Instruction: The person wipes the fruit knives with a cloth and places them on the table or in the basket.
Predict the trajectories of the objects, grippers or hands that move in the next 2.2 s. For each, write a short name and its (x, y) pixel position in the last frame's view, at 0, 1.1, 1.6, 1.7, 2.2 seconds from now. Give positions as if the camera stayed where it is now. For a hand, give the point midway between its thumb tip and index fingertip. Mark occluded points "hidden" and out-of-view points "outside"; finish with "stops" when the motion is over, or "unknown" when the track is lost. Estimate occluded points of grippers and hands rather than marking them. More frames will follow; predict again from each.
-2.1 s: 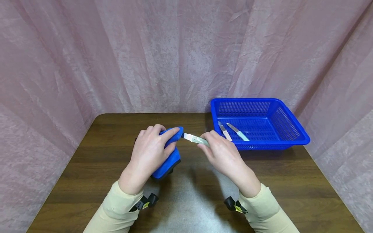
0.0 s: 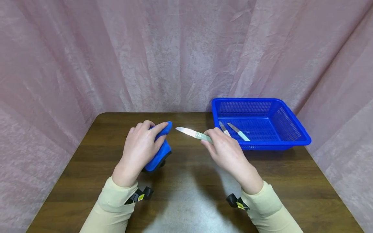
blue cloth: (154, 148) (147, 159) (145, 160) (145, 160) (141, 160)
fruit knife with pale green handle: (196, 135) (229, 124) (242, 120) (245, 120) (250, 117)
left hand: (165, 129) (160, 142) (158, 145) (158, 145) (154, 145)
right hand: (202, 139) (234, 129) (247, 126) (248, 125) (254, 124)

